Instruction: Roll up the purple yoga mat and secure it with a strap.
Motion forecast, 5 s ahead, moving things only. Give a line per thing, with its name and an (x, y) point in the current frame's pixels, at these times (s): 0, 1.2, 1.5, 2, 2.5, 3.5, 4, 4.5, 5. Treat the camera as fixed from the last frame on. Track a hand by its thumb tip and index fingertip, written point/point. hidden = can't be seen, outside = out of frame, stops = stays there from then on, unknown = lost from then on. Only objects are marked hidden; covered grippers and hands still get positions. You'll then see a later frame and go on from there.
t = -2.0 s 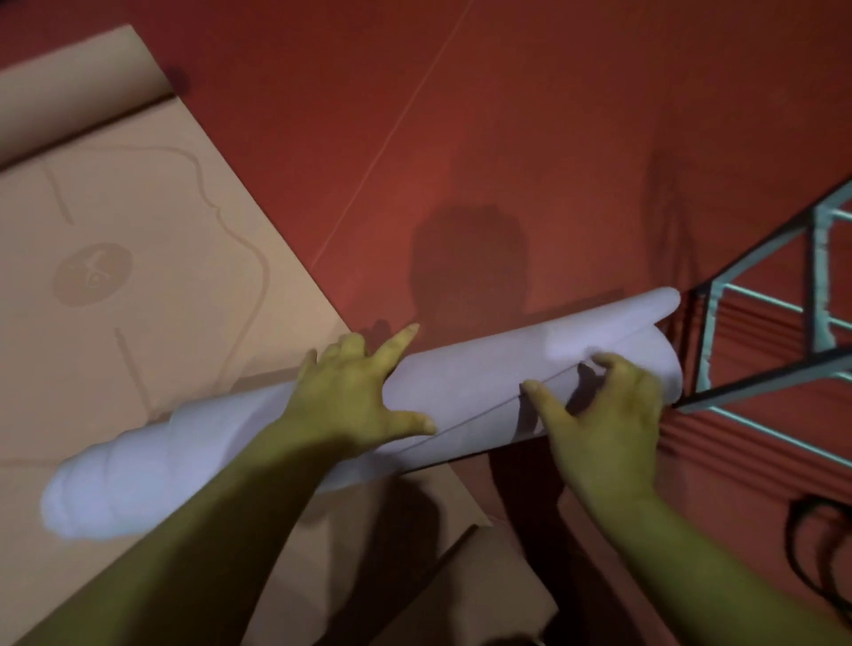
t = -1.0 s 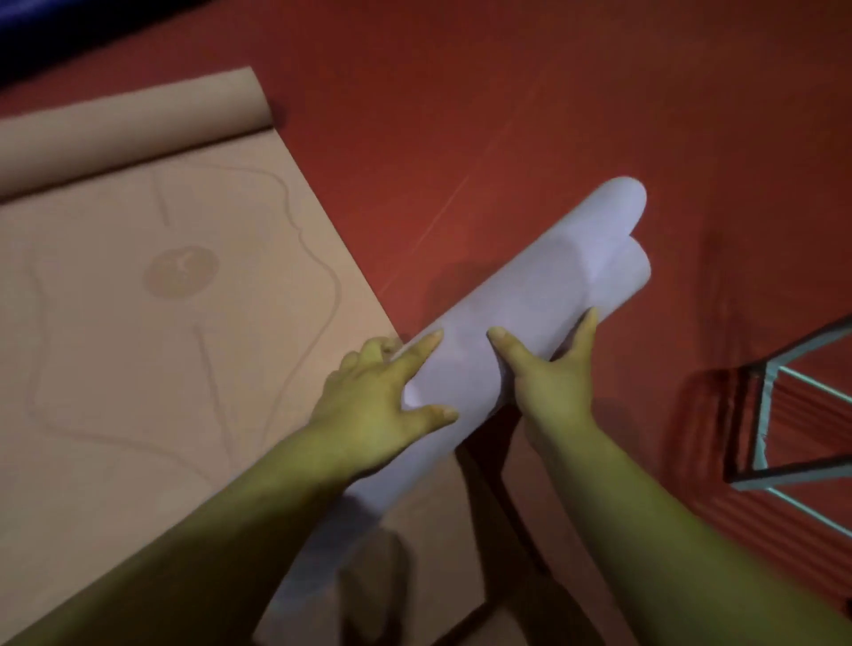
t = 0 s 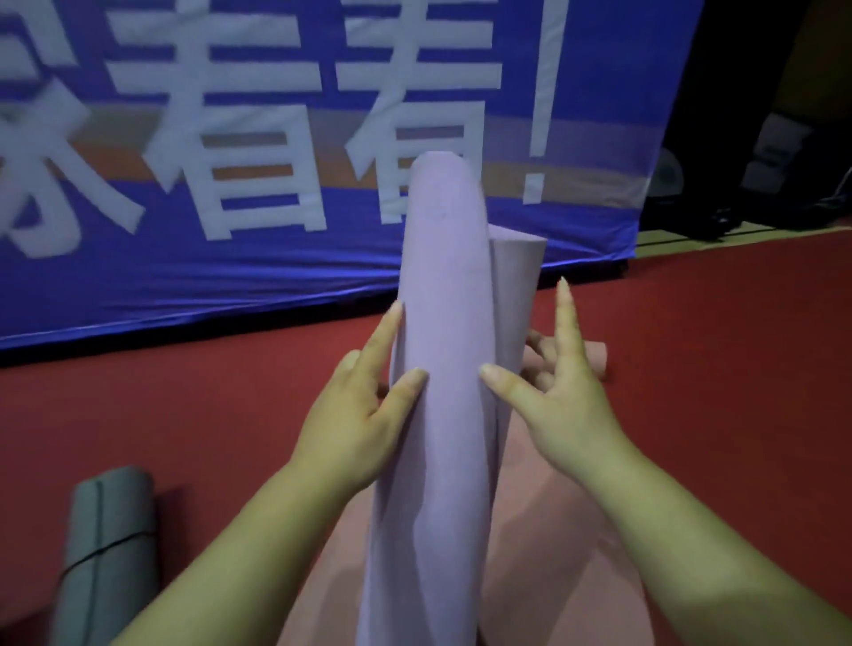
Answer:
purple yoga mat: (442, 406) (354, 625) outside outside outside outside hidden hidden hidden
left hand: (420, 369)/(394, 295) (344, 427)/(278, 241) (341, 506)/(294, 364) (227, 391)/(299, 410) (207, 483)/(286, 437) unknown
right hand: (483, 376)/(567, 279) (474, 303)/(432, 271) (488, 374)/(447, 331) (491, 418)/(452, 359) (427, 463)/(409, 401) outside unknown

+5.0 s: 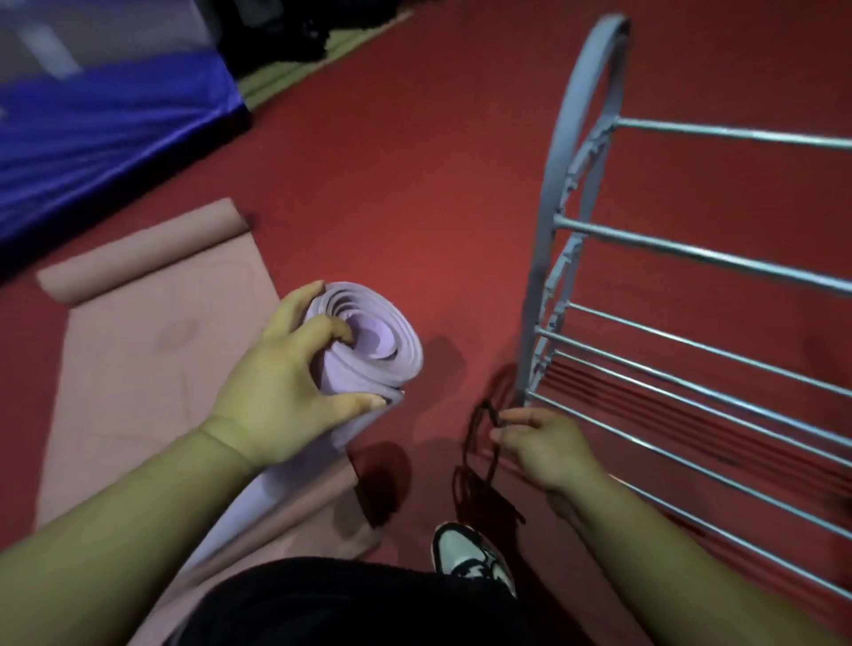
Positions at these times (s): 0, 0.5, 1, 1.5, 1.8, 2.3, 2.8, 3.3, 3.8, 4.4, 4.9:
purple yoga mat: (313, 433) outside outside outside outside outside outside outside outside outside outside
black elastic strap: (481, 446) outside outside outside outside outside outside outside outside outside outside
left hand: (378, 406)/(354, 343) outside outside outside outside outside outside outside outside outside outside
right hand: (488, 441)/(494, 424) (25, 304)/(12, 285) outside outside outside outside outside outside outside outside outside

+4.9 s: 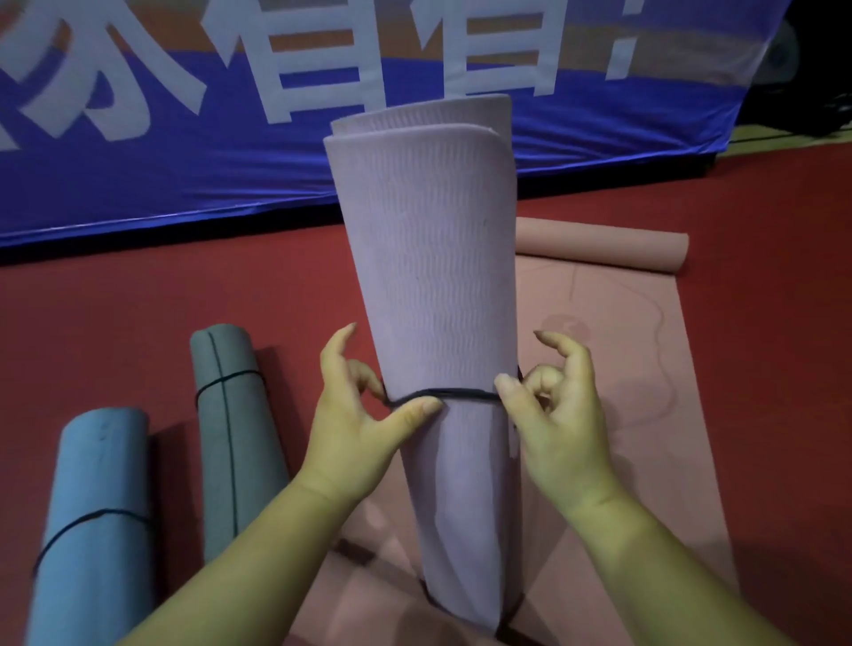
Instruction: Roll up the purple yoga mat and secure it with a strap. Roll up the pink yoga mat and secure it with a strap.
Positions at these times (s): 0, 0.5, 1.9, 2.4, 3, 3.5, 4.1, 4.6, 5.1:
purple yoga mat: (450, 373) (428, 373) (147, 572) (143, 597) stops
black elastic strap: (453, 393) (138, 420) (138, 420) (138, 420) (138, 420) (138, 420) (138, 420) (138, 420) hidden
pink yoga mat: (592, 393) (592, 393) (592, 393) (536, 457) (547, 503) (539, 542) (554, 558) stops
left hand: (434, 400)/(352, 323) (424, 410)/(363, 327) (121, 589)/(70, 543) (412, 630)/(410, 549) outside/(451, 634) outside outside outside outside
right hand: (509, 382)/(532, 338) (472, 372)/(494, 321) (227, 601)/(232, 542) unknown

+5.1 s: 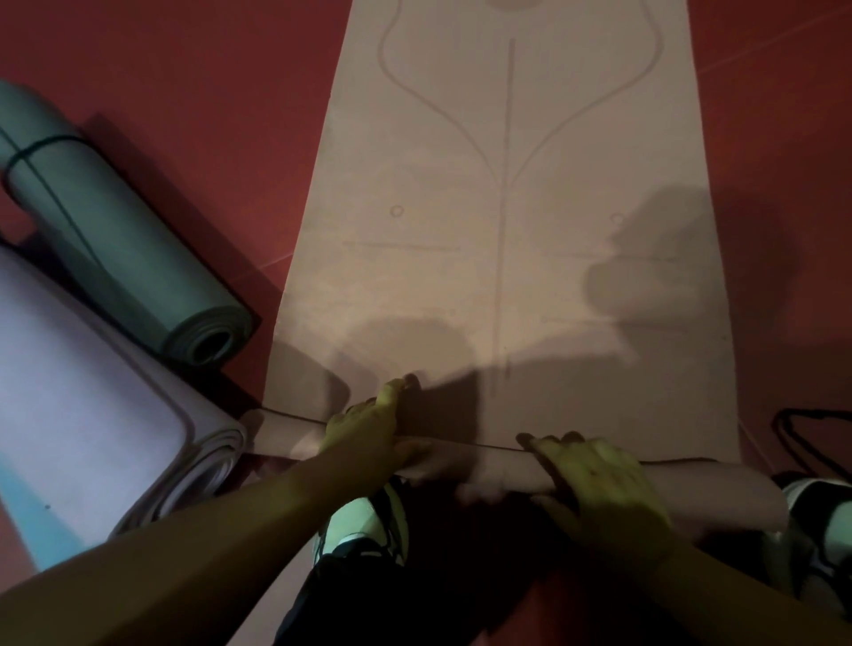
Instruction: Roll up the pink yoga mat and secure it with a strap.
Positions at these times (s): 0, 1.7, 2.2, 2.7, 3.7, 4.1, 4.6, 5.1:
pink yoga mat: (503, 240) (498, 220) (499, 214) (500, 207) (504, 194) (509, 190) (516, 182) (515, 179)
left hand: (430, 436)/(407, 370) (410, 440)/(420, 403) unknown
right hand: (536, 484)/(538, 432) (556, 437)/(543, 401) unknown

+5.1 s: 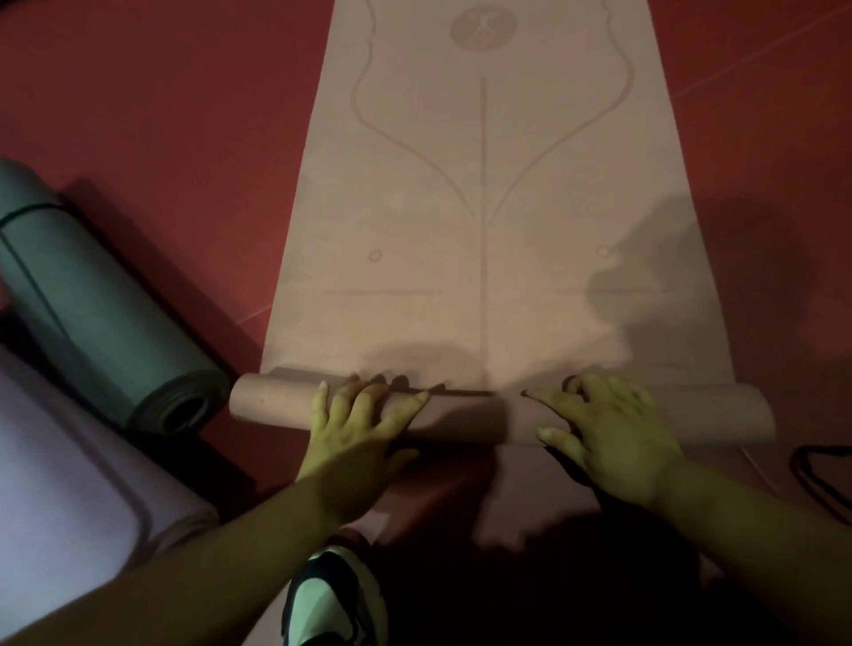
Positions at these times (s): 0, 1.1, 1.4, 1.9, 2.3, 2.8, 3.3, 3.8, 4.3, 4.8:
pink yoga mat: (486, 226) (487, 216) (487, 209) (486, 204) (487, 200) (485, 191) (485, 181) (486, 168) (505, 224) (506, 227)
left hand: (411, 449)/(416, 395) (425, 393)/(434, 337) (419, 398)/(433, 346) (422, 395)/(433, 339) (432, 368)/(444, 318) (432, 369)/(434, 324) (431, 364)/(438, 316) (433, 348)/(434, 312) (470, 441)/(480, 383) (470, 462)/(472, 401)
right hand: (546, 429)/(540, 394) (539, 404)/(531, 372) (539, 391)/(531, 360) (532, 380)/(531, 346) (535, 391)/(537, 342) (531, 363)/(530, 323) (533, 364)/(528, 326) (537, 360)/(525, 314) (588, 446)/(551, 389) (571, 450)/(557, 400)

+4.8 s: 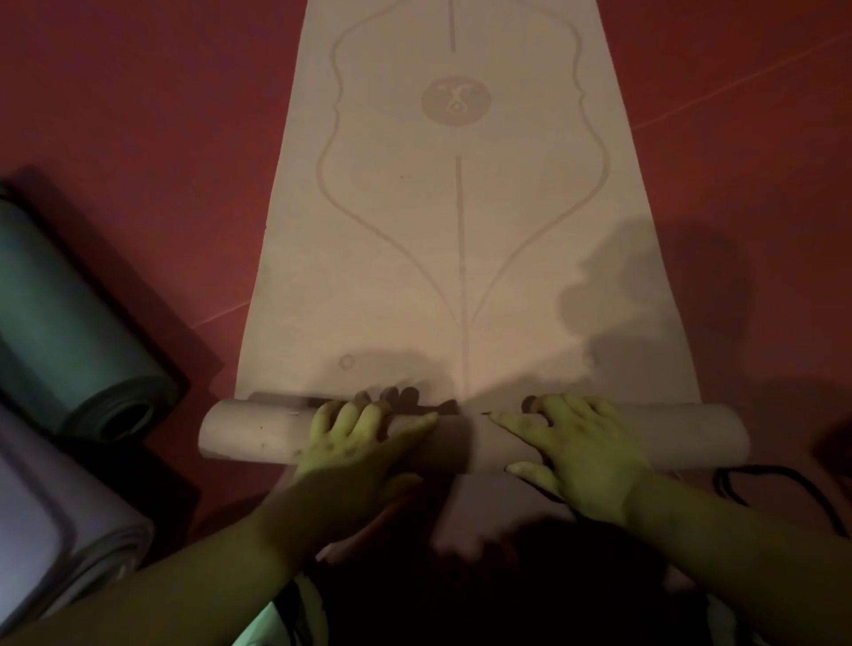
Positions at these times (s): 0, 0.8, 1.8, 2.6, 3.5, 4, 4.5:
pink yoga mat: (462, 246) (459, 240) (459, 233) (459, 213) (458, 203) (458, 201) (458, 190)
left hand: (417, 475)/(423, 415) (408, 451)/(407, 393) (414, 417)/(420, 361) (419, 397)/(422, 346) (431, 389)/(425, 327) (430, 359)/(425, 308) (422, 351)/(419, 301)
right hand: (515, 465)/(505, 416) (505, 437)/(506, 392) (499, 425)/(502, 371) (494, 404)/(507, 353) (502, 374)/(514, 328) (503, 367)/(512, 319) (501, 340)/(506, 291)

